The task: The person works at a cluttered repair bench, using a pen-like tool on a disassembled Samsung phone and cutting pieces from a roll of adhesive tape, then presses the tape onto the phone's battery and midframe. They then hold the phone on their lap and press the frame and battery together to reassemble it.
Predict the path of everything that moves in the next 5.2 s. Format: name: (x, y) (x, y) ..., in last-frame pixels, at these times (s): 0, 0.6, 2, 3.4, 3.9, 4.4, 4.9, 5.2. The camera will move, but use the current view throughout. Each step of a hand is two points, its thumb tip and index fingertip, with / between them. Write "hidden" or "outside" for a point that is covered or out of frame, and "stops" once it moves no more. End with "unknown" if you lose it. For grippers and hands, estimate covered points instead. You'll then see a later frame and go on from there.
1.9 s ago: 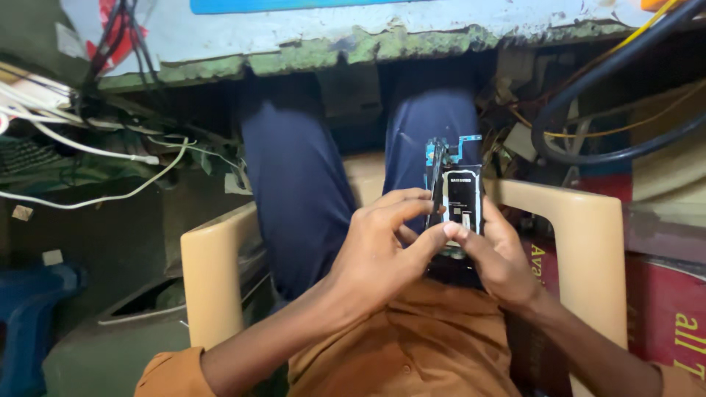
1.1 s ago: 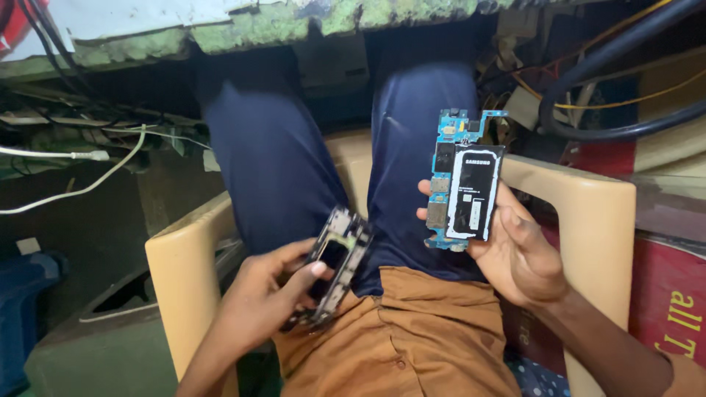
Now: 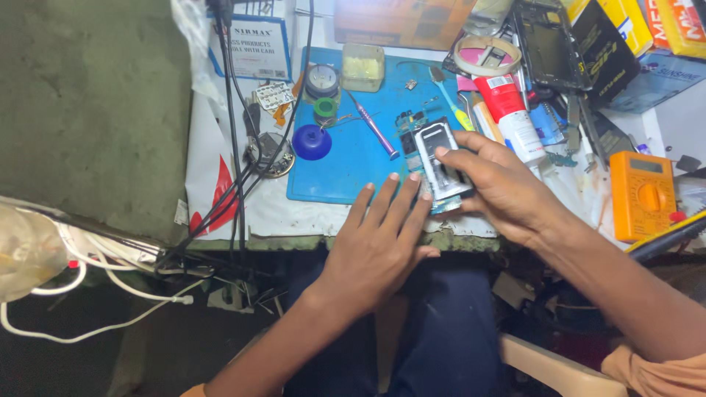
right hand: (443, 155)/(432, 144) (523, 167)/(517, 153) (594, 186)/(584, 174) (458, 303)/(429, 297) outside outside (499, 311)/(497, 296) (509, 303)/(503, 289)

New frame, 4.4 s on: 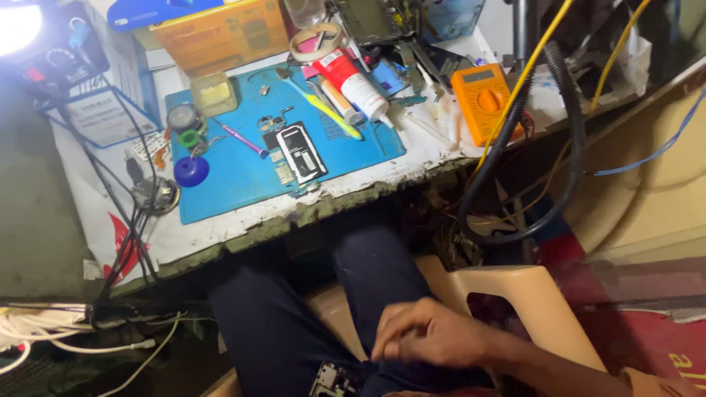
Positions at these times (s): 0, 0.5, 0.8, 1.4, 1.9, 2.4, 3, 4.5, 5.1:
silver pen-like craft knife: hidden hidden hidden hidden hidden hidden (394, 22) (372, 171) (369, 175)
left hand: outside (383, 314)/(377, 301) (347, 281)/(338, 274) (290, 238)/(288, 219) (307, 244)/(301, 219) (307, 241)/(303, 215) (314, 240)/(305, 209) (326, 222)/(300, 191) (329, 227)/(310, 191)
right hand: (390, 355)/(380, 356) (421, 246)/(417, 234) (430, 237)/(423, 227) (436, 236)/(437, 225) (416, 134)/(417, 121) (375, 55)/(380, 52) (406, 29)/(408, 28) (402, 156)/(395, 150) (399, 160)/(390, 153)

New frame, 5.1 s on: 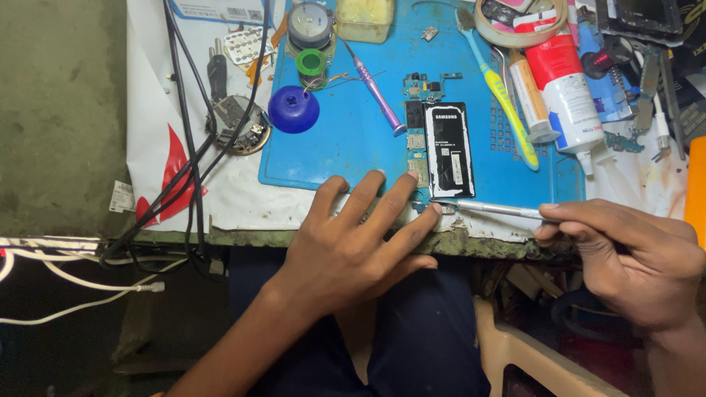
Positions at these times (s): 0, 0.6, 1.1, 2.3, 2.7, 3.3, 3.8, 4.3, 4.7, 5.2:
blue phone motherboard with black Samsung battery: (440, 148) (440, 148) (440, 148) (440, 148) (440, 148) (440, 148) (440, 148) (427, 144) (437, 142) (435, 163)
silver pen-like craft knife: (505, 211) (507, 214) (506, 212) (461, 244) (452, 254) (532, 249) (525, 176) (519, 214) (514, 243) (508, 278)
left hand: (429, 262)/(430, 207) (406, 236)/(425, 206) (405, 237)/(424, 205) (416, 262)/(430, 206) (409, 269)/(430, 212) (405, 271)/(427, 213) (421, 266)/(428, 195) (406, 146)/(387, 92) (411, 130)/(362, 73) (410, 147)/(390, 113)
right hand: (566, 216)/(556, 199) (553, 222)/(551, 202) (553, 221)/(547, 202) (489, 282)/(497, 261) (465, 282)/(475, 264) (560, 285)/(569, 257) (523, 206)/(529, 178) (441, 117)/(462, 86) (437, 87)/(457, 73) (424, 125)/(449, 93)

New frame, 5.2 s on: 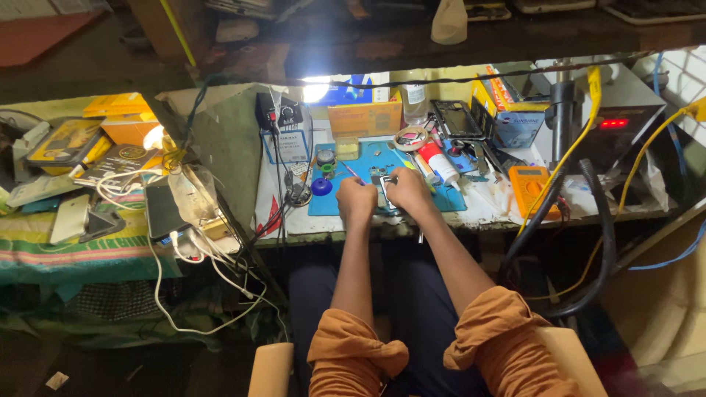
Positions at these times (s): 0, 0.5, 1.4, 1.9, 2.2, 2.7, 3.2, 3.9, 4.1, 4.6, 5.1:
blue phone motherboard with black Samsung battery: (385, 192) (377, 185) (381, 177) (386, 164) (406, 155) (484, 267) (449, 395) (459, 341) (439, 344) (430, 342) (428, 343)
black phone midframe: (365, 372) (365, 372) (365, 372) (361, 384) (358, 391) outside outside (433, 352) stops
left hand: (371, 183)/(364, 177) (364, 167)/(365, 169) (372, 162)/(363, 158) (360, 141)/(398, 139) (392, 131)/(412, 142) (361, 351)/(358, 325) outside/(345, 368) (419, 334)/(420, 319) (411, 331)/(422, 320) (424, 341)/(420, 318) (422, 342)/(421, 321)
right hand: (375, 176)/(384, 167) (357, 192)/(381, 166) (366, 172)/(382, 165) (369, 156)/(381, 145) (395, 145)/(385, 153) (510, 293)/(484, 255) (457, 396)/(441, 386) (461, 352)/(457, 331) (441, 353)/(440, 334) (440, 356)/(444, 322) (452, 349)/(449, 327)

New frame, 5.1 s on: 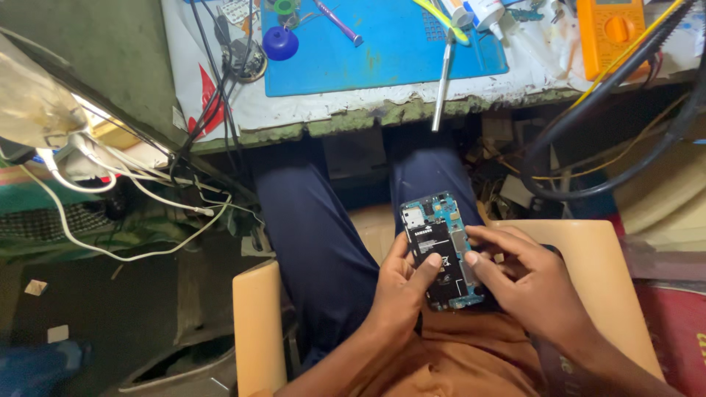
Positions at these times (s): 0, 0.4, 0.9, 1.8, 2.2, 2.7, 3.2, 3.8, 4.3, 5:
blue phone motherboard with black Samsung battery: (443, 254) (442, 265) (443, 276) (427, 269) (422, 264) (423, 266) (414, 262) (412, 265) (416, 273) (424, 277)
black phone midframe: (440, 253) (441, 265) (441, 280) (425, 270) (420, 265) (422, 267) (412, 264) (410, 265) (415, 274) (424, 279)
left hand: (438, 256)/(433, 227) (438, 264)/(435, 240) (436, 270)/(435, 252) (424, 252)/(424, 241) (419, 248)/(420, 237) (421, 249)/(420, 237) (423, 251)/(410, 235) (421, 248)/(412, 236) (425, 248)/(415, 237) (415, 245)/(417, 238)
right hand: (474, 261)/(469, 234) (464, 280)/(455, 250) (462, 297)/(454, 283) (461, 302)/(443, 273) (459, 308)/(442, 263) (457, 311)/(442, 274) (451, 313)/(436, 274) (448, 319)/(435, 288) (447, 316)/(435, 308) (449, 309)/(437, 307)

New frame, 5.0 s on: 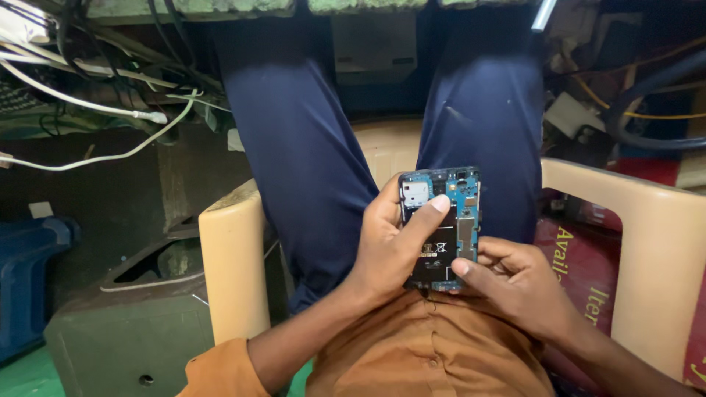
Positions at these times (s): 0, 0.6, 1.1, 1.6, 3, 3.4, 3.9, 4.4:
blue phone motherboard with black Samsung battery: (440, 233) (439, 236) (430, 233) (426, 231) (428, 216) stops
black phone midframe: (438, 229) (437, 233) (427, 229) (423, 227) (425, 211) stops
left hand: (442, 201)/(445, 188) (435, 198)/(444, 195) (414, 185)/(423, 172) (399, 174)/(419, 171) (453, 211)/(423, 169) (456, 220)/(427, 170) (459, 222)/(430, 173) (459, 221)/(433, 175)
right hand: (460, 266)/(445, 259) (459, 268)/(444, 262) (467, 262)/(442, 268) (462, 264)/(440, 261) (465, 274)/(448, 230) stops

